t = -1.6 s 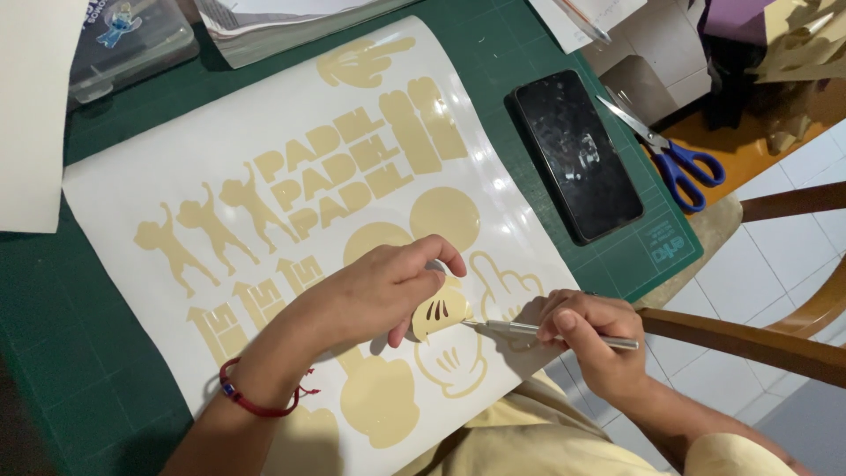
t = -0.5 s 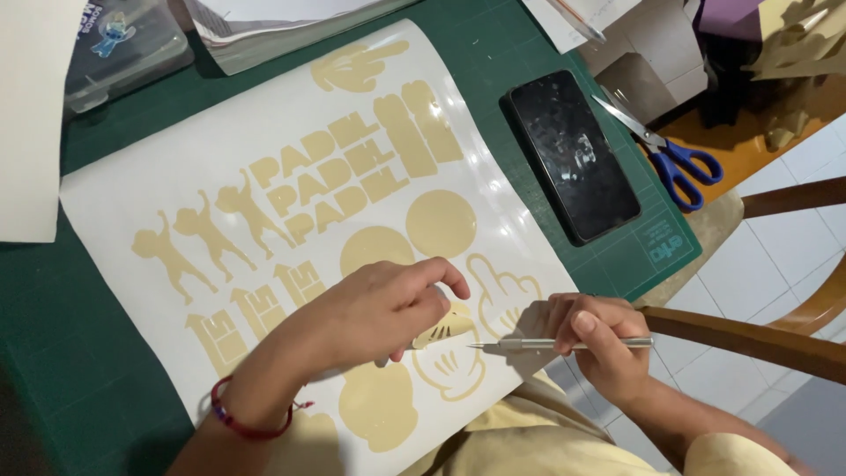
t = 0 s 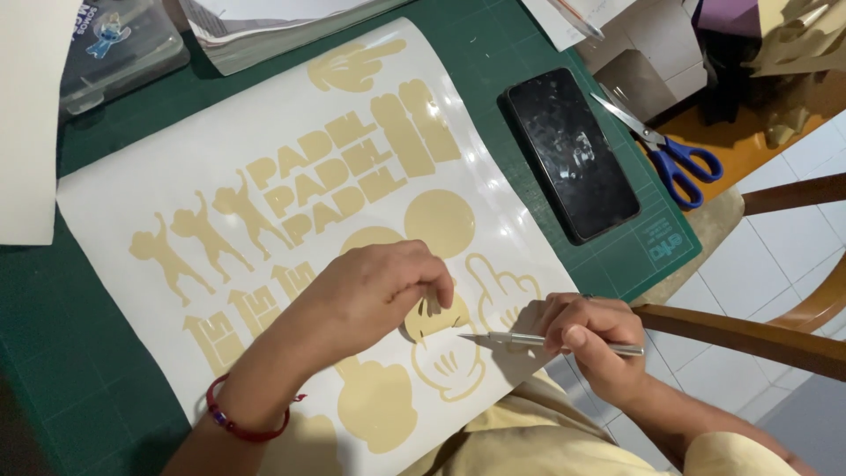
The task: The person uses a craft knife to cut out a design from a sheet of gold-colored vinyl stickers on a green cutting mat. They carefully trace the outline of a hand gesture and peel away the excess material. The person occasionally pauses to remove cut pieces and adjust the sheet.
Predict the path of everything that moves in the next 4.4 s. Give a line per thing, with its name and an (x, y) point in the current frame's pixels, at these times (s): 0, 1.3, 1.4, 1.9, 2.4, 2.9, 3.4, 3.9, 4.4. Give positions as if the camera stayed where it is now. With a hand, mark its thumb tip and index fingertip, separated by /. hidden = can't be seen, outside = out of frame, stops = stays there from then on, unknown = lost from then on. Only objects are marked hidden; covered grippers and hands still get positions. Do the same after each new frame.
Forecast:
silver craft knife: (550, 342) (547, 332) (547, 330) (548, 326) (558, 326) (512, 293) (491, 302) (490, 295) (517, 312)
gold hand-shaped vinyl cutout: (435, 316) (448, 306) (448, 304) (446, 302) (447, 303) (447, 306) (446, 306) (445, 304) (437, 292)
left hand: (413, 283)/(441, 305) (428, 303)/(458, 298) (425, 301)/(457, 298) (423, 299)/(454, 296) (422, 300)/(453, 297) (424, 306)/(453, 301) (427, 306)/(449, 301) (431, 305)/(449, 298) (421, 293)/(446, 283)
right hand: (565, 329)/(552, 350) (560, 309)/(551, 337) (560, 307)/(550, 335) (562, 307)/(550, 332) (581, 304)/(561, 331) (492, 334)/(497, 322) (487, 319)/(485, 321) (496, 317)/(485, 320) (516, 332)/(511, 338)

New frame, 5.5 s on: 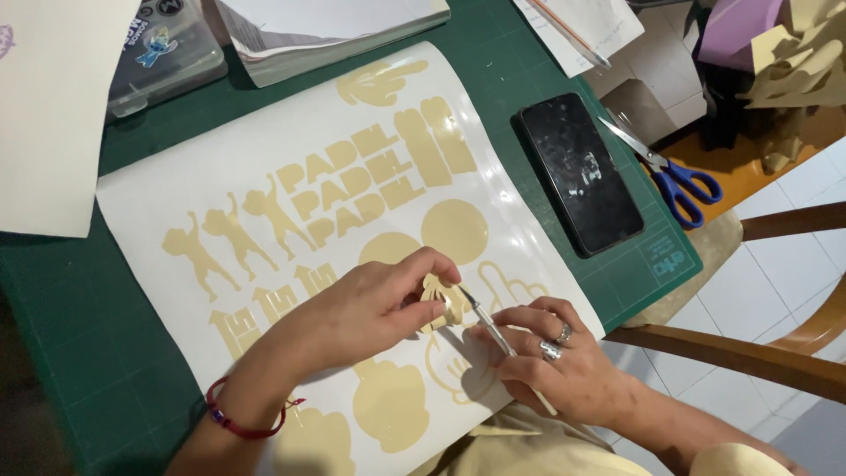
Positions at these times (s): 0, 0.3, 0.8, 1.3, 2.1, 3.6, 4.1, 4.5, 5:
silver craft knife: (505, 348) (498, 352) (503, 350) (494, 347) (489, 344) (571, 303) (608, 207) (423, 323) (451, 220)
gold hand-shaped vinyl cutout: (443, 297) (439, 295) (433, 293) (434, 300) (406, 286) (395, 288) (447, 344) (433, 394) (429, 304)
left hand: (441, 305)/(452, 290) (436, 301)/(447, 286) (434, 314)/(440, 289) (428, 319)/(444, 288) (411, 297)/(413, 276) (390, 331)/(399, 281) (368, 392)/(444, 374) (357, 418)/(445, 403) (353, 395)/(410, 353)
right hand: (501, 358)/(509, 368) (501, 365)/(500, 367) (500, 366)/(498, 364) (480, 370)/(491, 360) (474, 376)/(494, 365) (529, 332)/(518, 326) (560, 315)/(525, 254) (434, 392)/(432, 371) (439, 276)/(441, 271)

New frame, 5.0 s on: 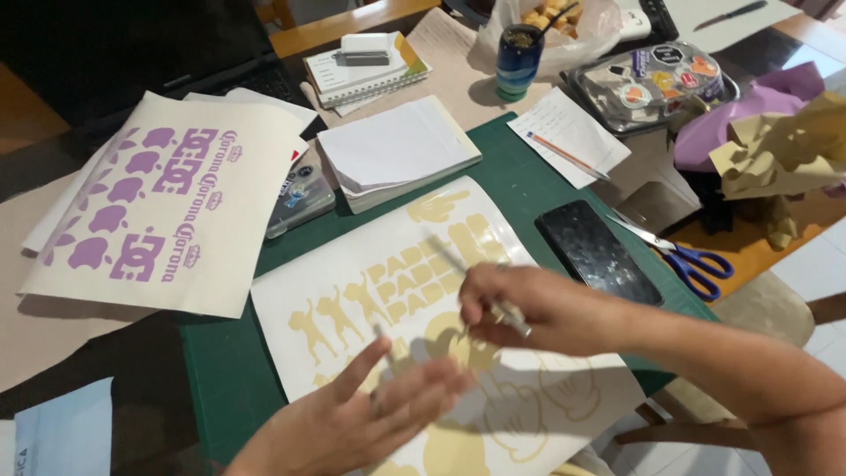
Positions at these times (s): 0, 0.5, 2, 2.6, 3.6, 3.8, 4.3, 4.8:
silver craft knife: (481, 288) (404, 179) (354, 220) (350, 219) (467, 225) (470, 232) stops
gold hand-shaped vinyl cutout: (471, 348) (414, 229) (366, 250) (370, 253) (372, 243) (374, 244) (380, 240) (373, 245)
left hand: (418, 430)/(459, 389) (400, 299)/(378, 271) (405, 304)/(349, 261) (402, 303)/(364, 264) (401, 299)/(368, 254) (395, 284)/(370, 255) (401, 262)/(380, 238) (340, 254)/(347, 243)
right hand: (476, 328)/(477, 322) (411, 214)/(404, 205) (366, 241)/(352, 233) (364, 243)/(351, 233) (466, 246)/(456, 244) (473, 251)/(462, 250) stops

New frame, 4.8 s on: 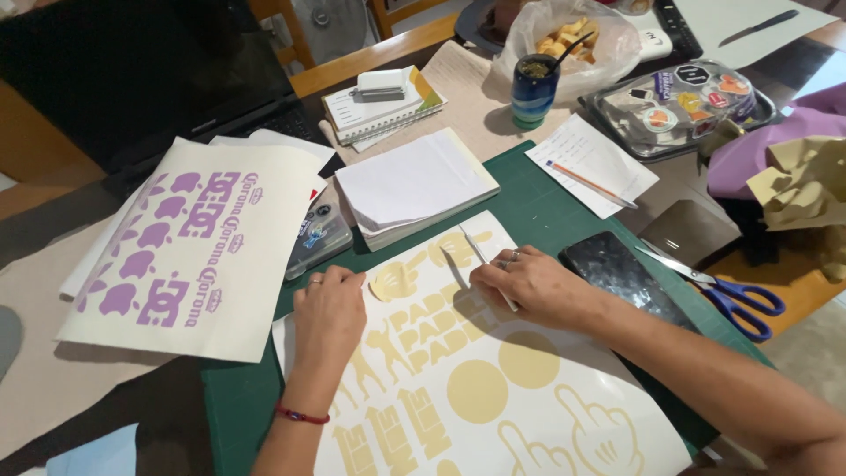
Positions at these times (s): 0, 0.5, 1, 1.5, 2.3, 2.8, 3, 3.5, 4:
silver craft knife: (486, 268) (486, 268) (486, 270) (484, 269) (484, 272) (485, 271) (483, 271) (485, 270) (461, 307)
left hand: (357, 291)/(364, 280) (369, 291)/(379, 288) (380, 278)/(379, 274) (372, 275)/(375, 271) (371, 285)/(375, 282) (368, 295)/(370, 293) (364, 294)/(366, 291) (368, 305)/(371, 285) (377, 300)/(372, 288)
right hand: (489, 289)/(486, 288) (490, 290)/(486, 288) (490, 291)/(488, 290) (491, 291)/(485, 289) (490, 292)/(486, 288) (490, 293)/(486, 289) (489, 294)/(487, 290) (486, 295)/(484, 288) (460, 338)/(449, 315)

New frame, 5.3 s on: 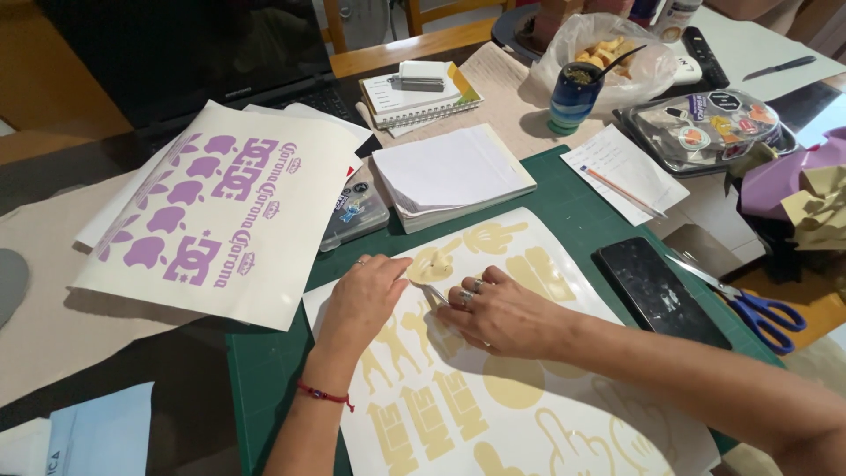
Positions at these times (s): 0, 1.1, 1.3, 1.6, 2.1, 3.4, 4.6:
silver craft knife: (456, 313) (484, 306) (484, 307) (485, 306) (491, 308) (475, 283) (467, 293)
left hand: (406, 279)/(407, 266) (401, 278)/(407, 273) (400, 277)/(407, 270) (400, 274)/(407, 265) (405, 276)/(408, 275) (405, 274)/(416, 258) (418, 263)/(411, 240)
right hand: (459, 327)/(448, 315) (484, 329)/(469, 312) (482, 330)/(470, 312) (481, 330)/(471, 314) (489, 332)/(480, 316) (475, 309)/(464, 289) (474, 317)/(466, 302)

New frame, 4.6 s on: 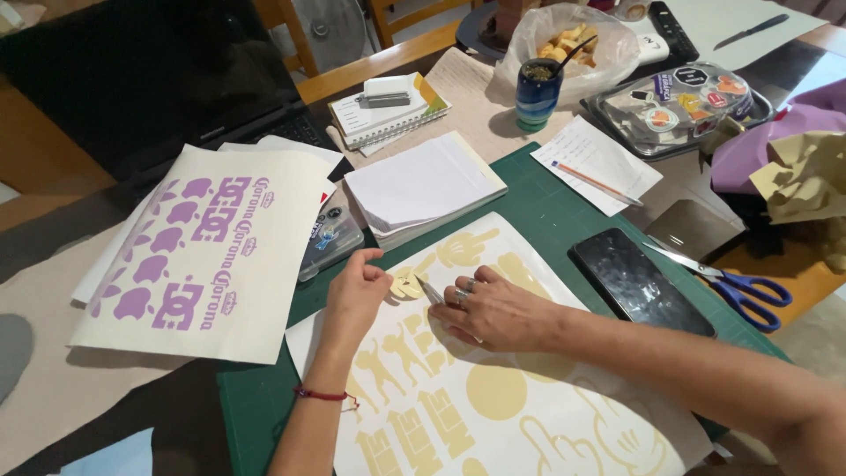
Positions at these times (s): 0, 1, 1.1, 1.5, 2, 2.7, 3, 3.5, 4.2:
silver craft knife: (443, 307) (445, 309) (443, 310) (454, 286) (431, 295) (426, 285) stops
left hand: (392, 282)/(384, 259) (383, 281)/(379, 271) (385, 283)/(379, 272) (380, 284)/(376, 271) (375, 284)/(376, 271) (369, 280)/(370, 271) (384, 288)/(379, 299) (389, 292)/(385, 289) (383, 293)/(371, 277)
right hand: (451, 330)/(443, 315) (449, 332)/(443, 315) (450, 332)/(441, 315) (458, 313)/(448, 299) (430, 343)/(422, 302) (425, 337)/(421, 300) (426, 333)/(421, 299) (431, 325)/(423, 300) (432, 327)/(421, 302)

